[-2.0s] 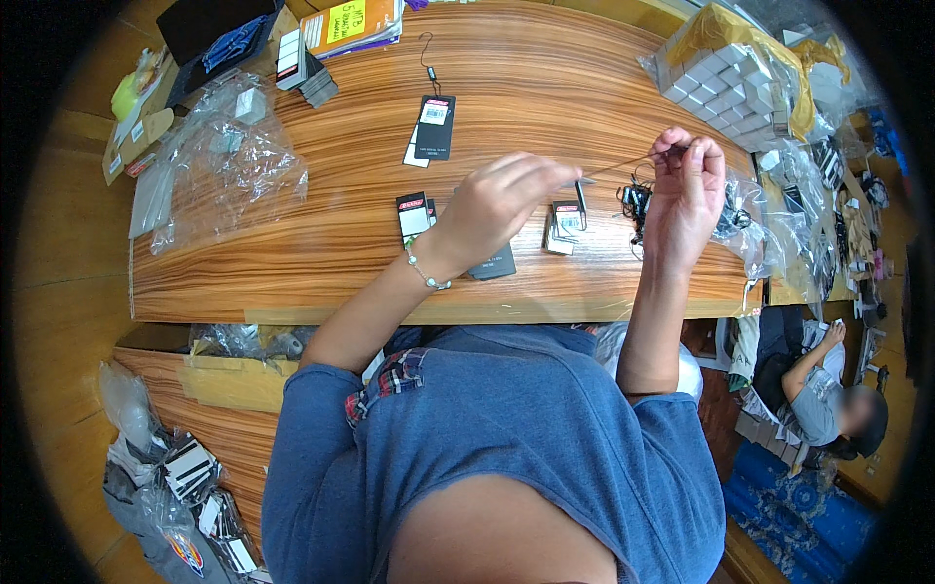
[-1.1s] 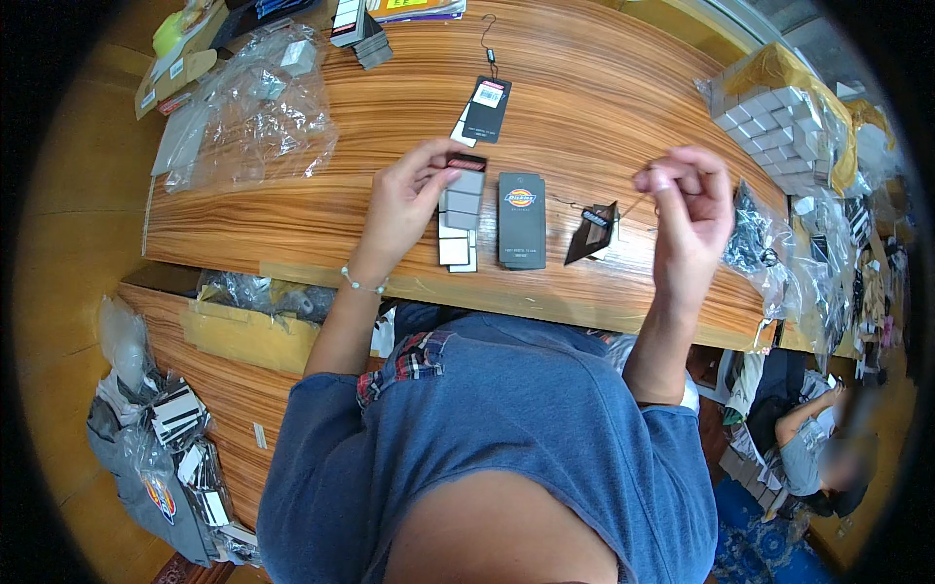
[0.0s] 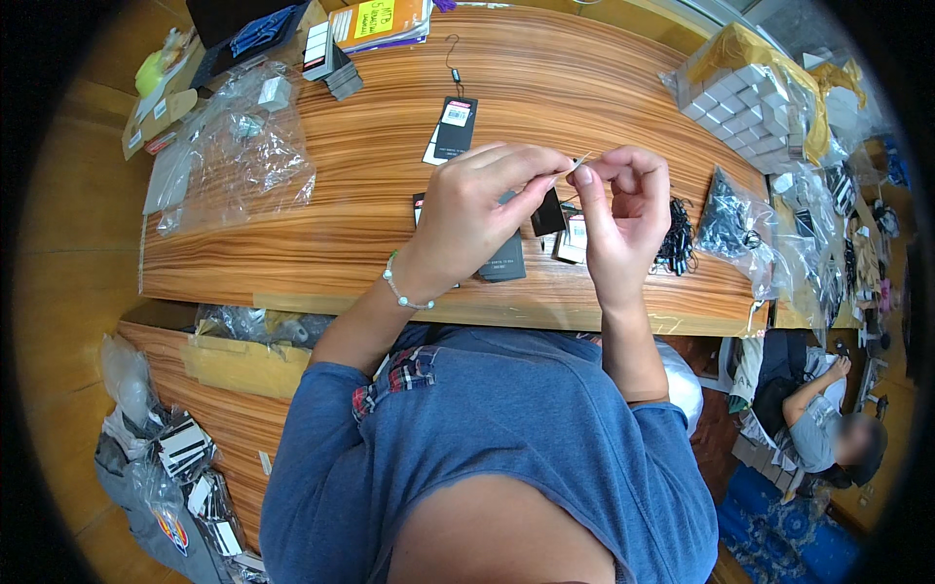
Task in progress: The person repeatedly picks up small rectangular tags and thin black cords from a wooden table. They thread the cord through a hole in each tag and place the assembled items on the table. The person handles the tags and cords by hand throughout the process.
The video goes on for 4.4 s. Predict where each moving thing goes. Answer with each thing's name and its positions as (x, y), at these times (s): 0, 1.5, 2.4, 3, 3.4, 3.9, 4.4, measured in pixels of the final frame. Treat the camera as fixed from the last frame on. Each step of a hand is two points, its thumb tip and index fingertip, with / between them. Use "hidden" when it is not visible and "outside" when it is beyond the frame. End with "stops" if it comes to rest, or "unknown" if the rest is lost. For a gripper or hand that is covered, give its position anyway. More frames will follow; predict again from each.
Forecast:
black hang tag with barcode label: (546, 213) (571, 178) (545, 192) (546, 207) (548, 211) (549, 207) (538, 214)
black cord with plastic seal: hidden (601, 149) (569, 161) (569, 169) (569, 172) (570, 173) (571, 184)
left hand: (546, 181)/(561, 163) (565, 201)/(544, 145) (549, 162)/(556, 138) (535, 168)/(555, 157) (539, 169)/(557, 157) (538, 168)/(555, 158) (548, 179)/(563, 173)
right hand: (580, 173)/(604, 155) (684, 149)/(673, 139) (588, 168)/(592, 148) (592, 171)/(607, 148) (584, 177)/(600, 152) (585, 175)/(602, 151) (585, 182)/(598, 161)

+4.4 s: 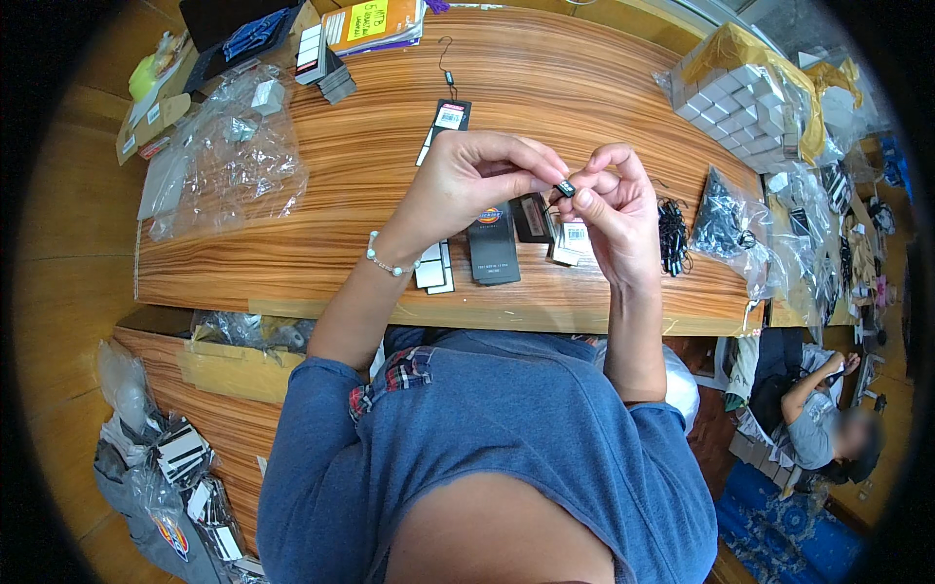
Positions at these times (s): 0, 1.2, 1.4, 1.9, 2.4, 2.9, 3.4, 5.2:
black hang tag with barcode label: (532, 219) (522, 196) (483, 145) (468, 134) stops
black cord with plastic seal: (565, 188) (577, 131) (557, 78) (496, 65) (480, 80) stops
white segmented strip tag: hidden (489, 231) (451, 181) (456, 164) stops
black hang tag with barcode label: (492, 241) (492, 241) (492, 241) (492, 241) (492, 241) (492, 241) (491, 236) (523, 247)
left hand: (541, 183)/(557, 178) (531, 161)/(537, 146) (499, 111)/(503, 97) (471, 107)/(468, 95) (445, 120)/(440, 86) (436, 102)/(421, 77) (484, 225)/(469, 189) (513, 228)/(508, 198)
right hand: (579, 187)/(592, 165) (603, 106)/(588, 115) (616, 34)/(599, 48) outside/(520, 1) (488, 17)/(481, 25) (512, 25)/(514, 16) (575, 235)/(581, 204) (686, 209)/(687, 209)

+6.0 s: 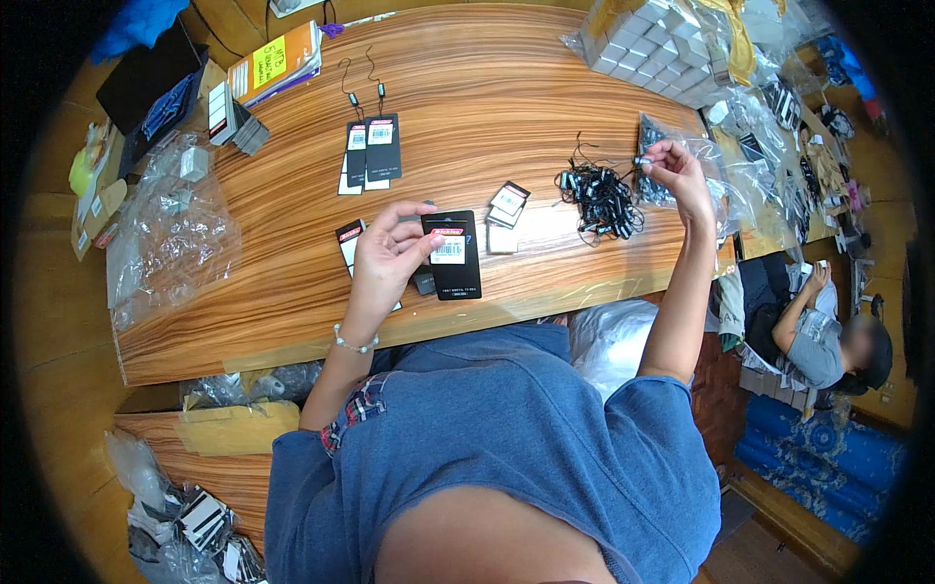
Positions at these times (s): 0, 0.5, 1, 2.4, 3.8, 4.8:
black hang tag with barcode label: (453, 255) (460, 256) (500, 255) (482, 201) (509, 185) (466, 233)
black cord with plastic seal: (643, 161) (668, 150) (649, 160) (514, 241) (513, 207) (515, 194)
left hand: (439, 238)/(431, 208) (451, 241)/(446, 213) (493, 241)/(495, 221) (477, 188)/(474, 167) (495, 209)/(494, 189) (439, 215)/(425, 163)
right hand: (646, 164)/(647, 156) (675, 157)/(676, 150) (669, 164)/(666, 132) (525, 189)/(524, 189) (511, 186)/(512, 191) (568, 136)/(559, 96)

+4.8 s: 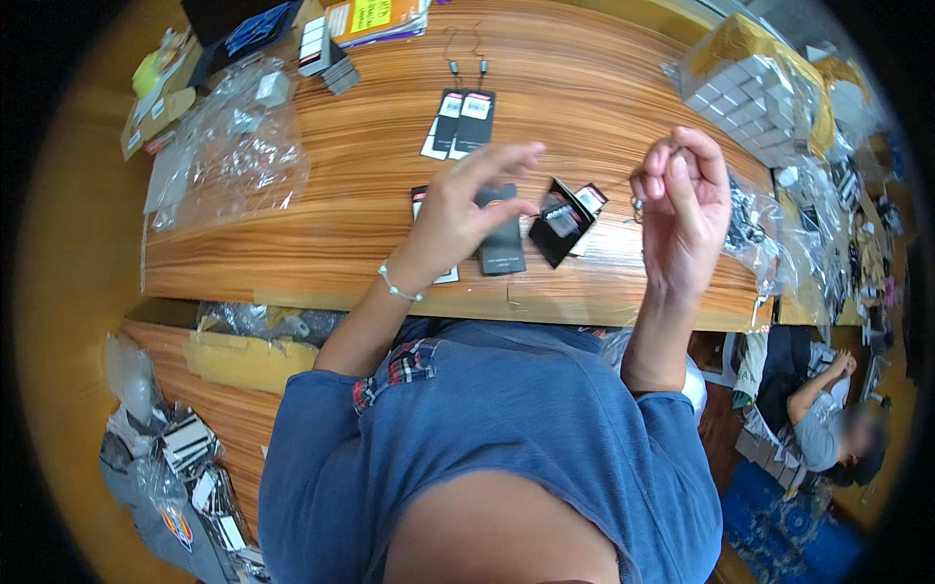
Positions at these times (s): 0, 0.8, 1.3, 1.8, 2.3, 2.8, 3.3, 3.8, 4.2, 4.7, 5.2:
black hang tag with barcode label: (561, 223) (543, 228) (543, 220) (535, 232) (529, 219) (523, 207) (597, 226) (563, 241) (527, 246) (510, 322) (509, 332)
black cord with plastic seal: (621, 201) (562, 210) (564, 215) (566, 220) (578, 204) (637, 173) (660, 176) (610, 159) (603, 186) (593, 226) (584, 273)
white segmented strip tag: (427, 219) (469, 204) (534, 197) (565, 183) (505, 133) (536, 175) (600, 201) (582, 250) (518, 259) (465, 354) hidden
left hand: (532, 200)/(534, 147) (469, 179)/(465, 155) (542, 191)/(543, 168) (556, 198)/(563, 178) (549, 189)/(571, 176) (526, 165)/(527, 159) (592, 274)/(579, 236) (605, 297)/(588, 203) (548, 185)/(566, 167) (543, 276)/(562, 264) (540, 322)/(525, 294)
right hand: (682, 163)/(682, 126) (569, 197)/(576, 171) (576, 183)/(587, 174) (583, 184)/(595, 169) (591, 169)/(582, 160) (716, 159)/(709, 152) (731, 183)/(730, 169) (685, 175)/(678, 162) (669, 173)/(659, 160) (680, 212)/(670, 202) (686, 245)/(681, 237)

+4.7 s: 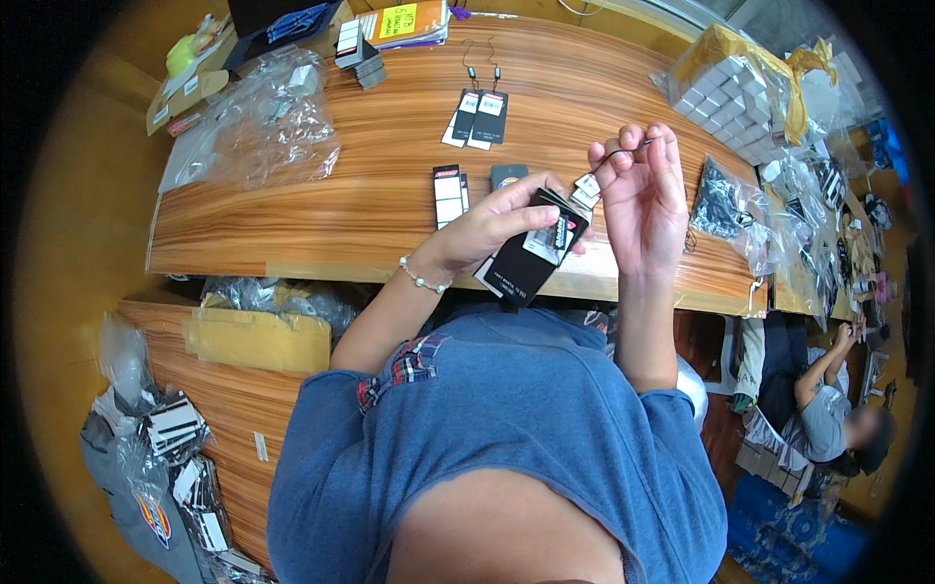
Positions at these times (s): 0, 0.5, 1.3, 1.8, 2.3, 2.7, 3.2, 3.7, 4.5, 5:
black hang tag with barcode label: (533, 251) (534, 257) (528, 269) (495, 251) (563, 223) (610, 186) (548, 144) (507, 121) (457, 125) (461, 126)
black cord with plastic seal: (602, 161) (598, 196) (534, 218) (525, 215) (571, 194) (616, 137) (590, 69) (543, 62) (484, 65) (482, 77)
white segmented strip tag: (494, 273) hidden hidden hidden hidden hidden hidden (493, 151) (449, 157) (453, 157)
left hand: (562, 206)/(577, 205) (561, 250)/(547, 226) (530, 223)/(530, 207) (514, 210)/(513, 208) (571, 188)/(565, 195) (607, 124)/(603, 122) (575, 142)/(581, 104) (506, 105)/(517, 84) (449, 107)/(458, 90) (460, 109)/(456, 91)
right hand: (669, 144)/(660, 136) (678, 167)/(673, 160) (559, 232)/(561, 203) (536, 220)/(542, 187) (574, 200)/(576, 169) (607, 145)/(592, 150) (603, 81)/(582, 87) (576, 12)/(561, 15) (512, 12)/(503, 23) (493, 89)/(497, 74)

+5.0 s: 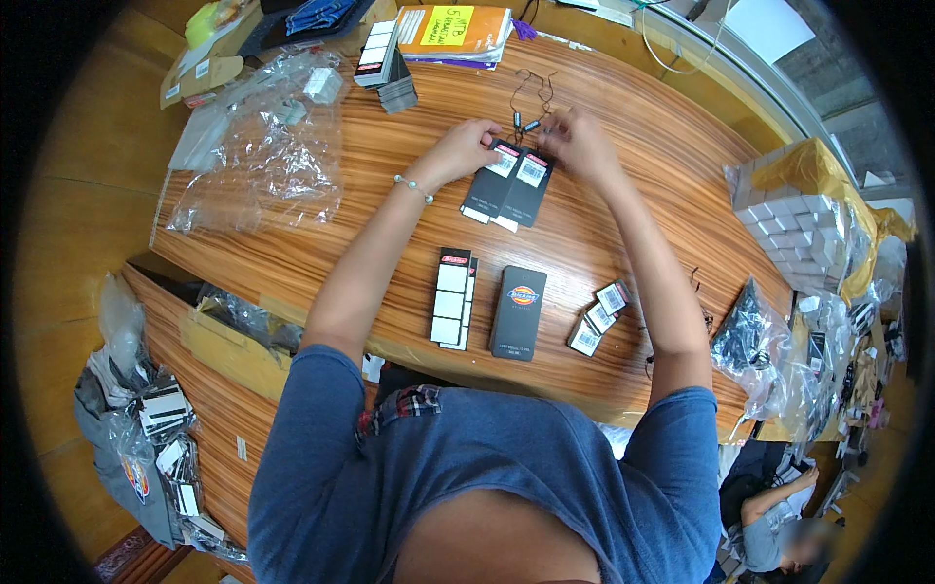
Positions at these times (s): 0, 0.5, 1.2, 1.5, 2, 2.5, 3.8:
black cord with plastic seal: (548, 105) (547, 111) (546, 125) (547, 141) (544, 129) hidden (542, 138)
white segmented strip tag: (507, 223) (509, 225) (497, 217) (496, 213) (487, 218) (478, 212) (478, 212)
black hang tag with barcode label: (492, 180) (491, 183) (484, 182) (491, 184) (482, 190) (478, 189) (465, 164)
black cord with plastic seal: (530, 126) (532, 128) (527, 131) (527, 130) (525, 131) (521, 118) (498, 123)
black hang tag set with cord: hidden hidden (447, 201) (454, 206) (464, 213) (457, 210) hidden
left hand: (496, 161)/(496, 133) (508, 173)/(503, 141) (497, 166)/(489, 128) (512, 169)/(490, 131) (509, 176)/(490, 143) (507, 179)/(498, 145) (484, 178)/(475, 139)
right hand: (539, 145)/(549, 124) (533, 176)/(542, 151) (534, 175)/(542, 150) (536, 186)/(552, 159) (525, 190)/(540, 159) (530, 146)/(513, 130) (506, 122)/(499, 119)

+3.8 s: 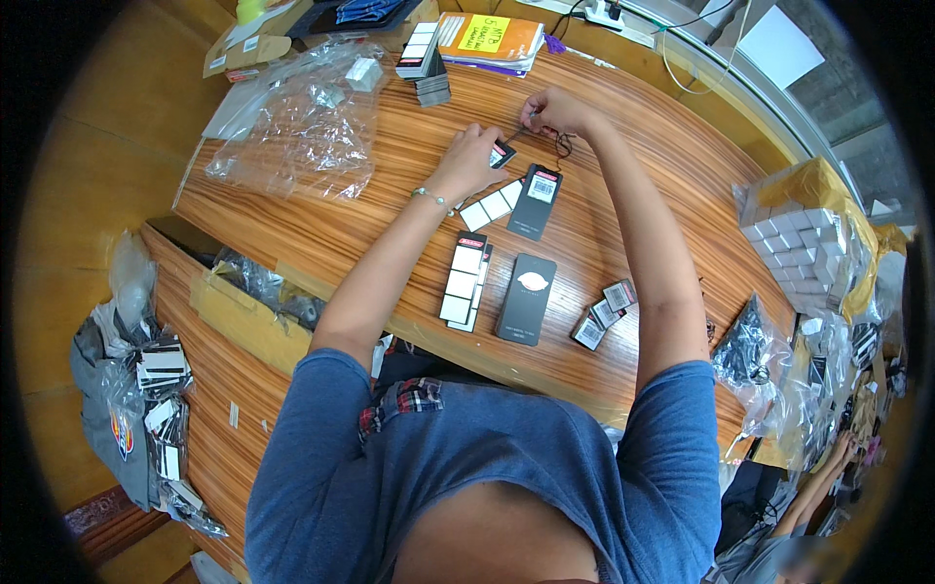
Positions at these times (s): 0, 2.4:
black cord with plastic seal: (562, 145) (580, 183)
black hang tag with barcode label: (489, 161) (479, 184)
left hand: (506, 175)/(500, 139) (502, 179)/(509, 162)
right hand: (531, 127)/(524, 123) (617, 180)/(617, 177)

